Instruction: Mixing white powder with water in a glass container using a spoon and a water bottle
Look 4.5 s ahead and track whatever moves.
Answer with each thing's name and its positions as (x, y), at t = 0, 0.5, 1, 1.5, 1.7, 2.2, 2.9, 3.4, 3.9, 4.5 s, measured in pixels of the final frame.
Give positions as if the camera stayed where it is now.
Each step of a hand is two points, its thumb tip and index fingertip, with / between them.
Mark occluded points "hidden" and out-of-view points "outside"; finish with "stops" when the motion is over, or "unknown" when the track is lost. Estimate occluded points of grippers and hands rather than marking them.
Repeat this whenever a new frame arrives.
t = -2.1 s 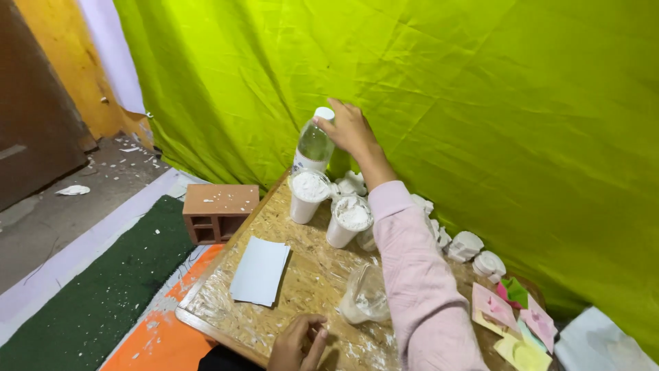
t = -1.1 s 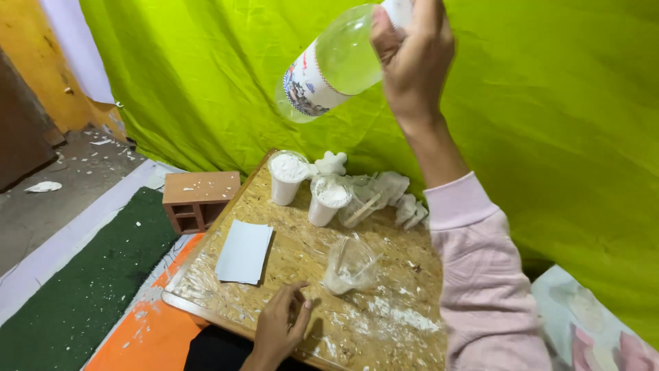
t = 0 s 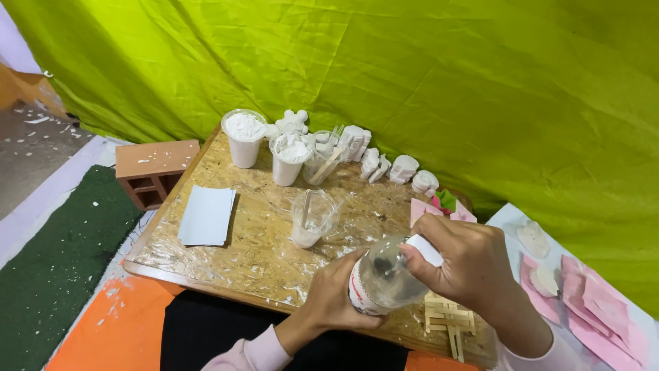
clear plastic water bottle: (388, 276) (384, 254) (383, 254) (384, 253) (386, 253) (385, 252) (384, 252) (372, 265) (377, 257) (383, 249)
white bottle cap: (424, 250) (418, 232) (411, 227) (415, 229) (427, 226) (408, 253) (389, 282) stops
clear plastic spoon: (328, 215) (328, 215) (328, 215) (328, 215) (328, 215) (328, 215) (328, 215) (326, 219) (332, 212) (350, 184)
left hand: (386, 315)/(373, 248) (382, 293)/(372, 232) (378, 289)/(366, 231) (380, 287)/(365, 230) (380, 287)/(366, 231) (380, 286)/(365, 231) (379, 288)/(363, 232) (380, 284)/(362, 243) (378, 284)/(363, 232) (380, 285)/(364, 230)
right hand: (403, 247)/(424, 244) (409, 244)/(403, 222) (420, 241)/(398, 230) (418, 239)/(396, 217) (432, 234)/(404, 219) (381, 283)/(407, 226) (429, 273)/(450, 236) (339, 204)/(345, 216) (352, 190)/(352, 198) (366, 170)/(368, 168)

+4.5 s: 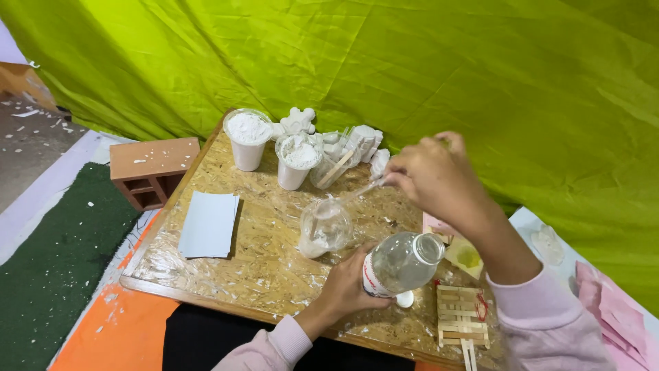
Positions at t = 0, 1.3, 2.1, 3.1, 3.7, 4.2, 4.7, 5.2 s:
clear plastic water bottle: (398, 265) (398, 264) (398, 253) (389, 249) (385, 252) (381, 250) (383, 250) (387, 254)
white bottle cap: (405, 299) hidden hidden (287, 265) stops
clear mixing cup with a little white powder: (324, 228) (324, 228) (324, 228) (324, 228) (324, 228) (324, 228) (326, 215) (329, 214)
clear plastic spoon: (314, 221) (314, 221) (314, 221) (314, 221) (314, 221) (314, 221) (316, 204) (317, 203)
left hand: (395, 304)/(377, 243) (394, 303)/(375, 241) (408, 326)/(411, 304) (298, 275)/(288, 263) (304, 284)/(289, 232) (316, 271)/(295, 213) (334, 247)/(315, 194) (341, 245)/(319, 188)
right hand: (384, 183)/(385, 178) (381, 299)/(409, 247) (386, 277)/(416, 231) (381, 273)/(396, 211) (378, 279)/(387, 220) (378, 279)/(384, 221) (384, 280)/(388, 222) (387, 280)/(383, 221)

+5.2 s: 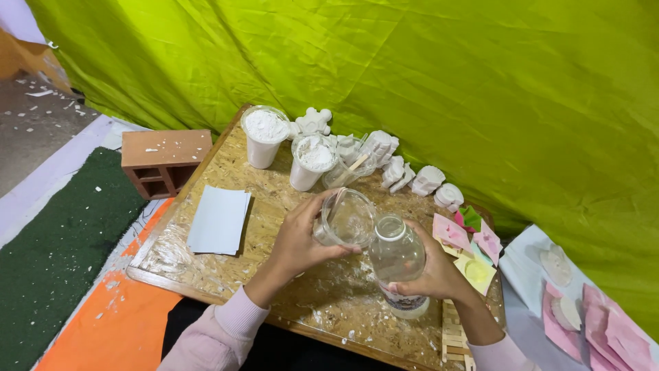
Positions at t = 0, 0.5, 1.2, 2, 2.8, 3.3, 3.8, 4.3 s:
clear plastic water bottle: (398, 264) (405, 265) (407, 267) (409, 228) (418, 224) stops
clear mixing cup with a little white powder: (345, 220) (345, 223) (346, 225) (344, 229) (347, 250) (337, 234) (340, 232) (338, 224)
clear plastic spoon: (334, 207) (335, 210) (335, 212) (334, 219) (348, 240) (345, 233) (345, 229) (341, 219)
left hand: (356, 253)/(337, 193) (358, 256)/(338, 197) (359, 259)/(339, 202) (348, 260)/(333, 206) (348, 282)/(351, 224) (340, 264)/(337, 212) (346, 260)/(344, 210) (343, 247)/(341, 200)
right hand: (398, 290)/(397, 229) (404, 291)/(401, 229) (405, 291)/(400, 229) (392, 245)/(429, 207) (361, 239)/(360, 224) (358, 244)/(364, 250) (358, 243)/(361, 248) (354, 229)/(356, 235)

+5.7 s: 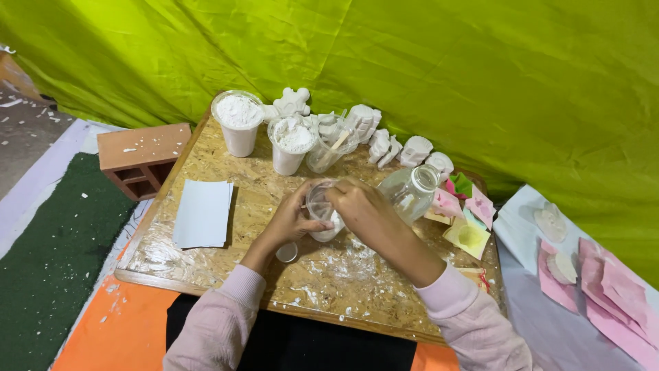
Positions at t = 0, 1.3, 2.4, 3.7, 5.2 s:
right hand: (338, 207)/(339, 208) (344, 210)/(343, 211) (333, 209)/(337, 213) (337, 208)/(338, 210) (333, 220)/(335, 222)

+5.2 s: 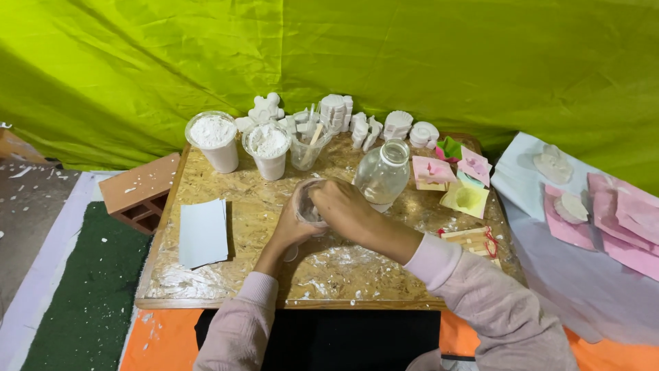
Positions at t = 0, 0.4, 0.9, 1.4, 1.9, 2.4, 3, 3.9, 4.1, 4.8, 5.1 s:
right hand: (319, 211)/(322, 213) (317, 211)/(323, 214) (326, 206)/(331, 210) (329, 209)/(334, 215) (322, 208)/(327, 215) (321, 207)/(322, 212) (315, 198)/(316, 200) (320, 206)/(322, 211) (317, 199)/(311, 198) (359, 215)/(394, 174) (357, 211)/(397, 153)

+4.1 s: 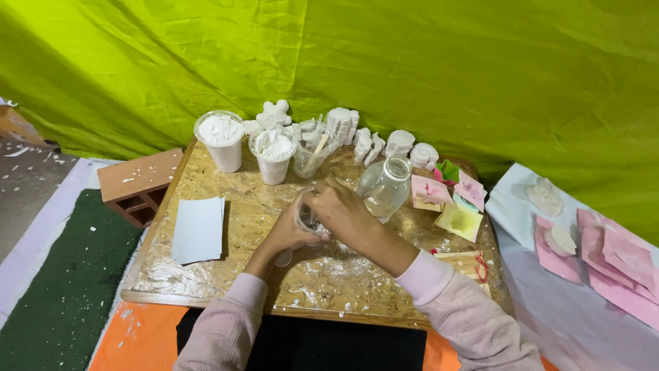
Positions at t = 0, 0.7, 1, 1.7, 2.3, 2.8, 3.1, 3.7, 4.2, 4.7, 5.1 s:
clear plastic water bottle: (383, 190) (377, 199) (377, 201) (373, 220) (374, 220) (376, 220) (376, 220) (376, 205) (376, 189) stops
clear mixing cup with a little white powder: (310, 215) (315, 211) (315, 211) (313, 204) (312, 202) (313, 203) (314, 203) (317, 203) (313, 205) (313, 208) (305, 216)
clear plastic spoon: hidden (317, 215) (317, 215) (313, 209) (309, 208) (310, 209) (310, 209) (316, 209) (312, 210) (312, 212) (304, 212)
left hand: (326, 244)/(318, 195) (317, 239)/(311, 191) (322, 236)/(316, 185) (317, 225)/(306, 180) (317, 222)/(309, 176) (318, 223)/(310, 178) (317, 223)/(309, 177) (322, 226)/(311, 181) (322, 228)/(312, 185) (322, 234)/(314, 188) (319, 238)/(315, 209)
right hand: (318, 206)/(312, 204) (356, 227)/(394, 191) (356, 222)/(401, 170) (363, 251)/(374, 185) (370, 248)/(372, 182) (372, 248)/(371, 180) (373, 246)/(370, 180) (363, 233)/(388, 167) (355, 211)/(405, 165) (384, 214)/(420, 192) (299, 212)/(300, 209)

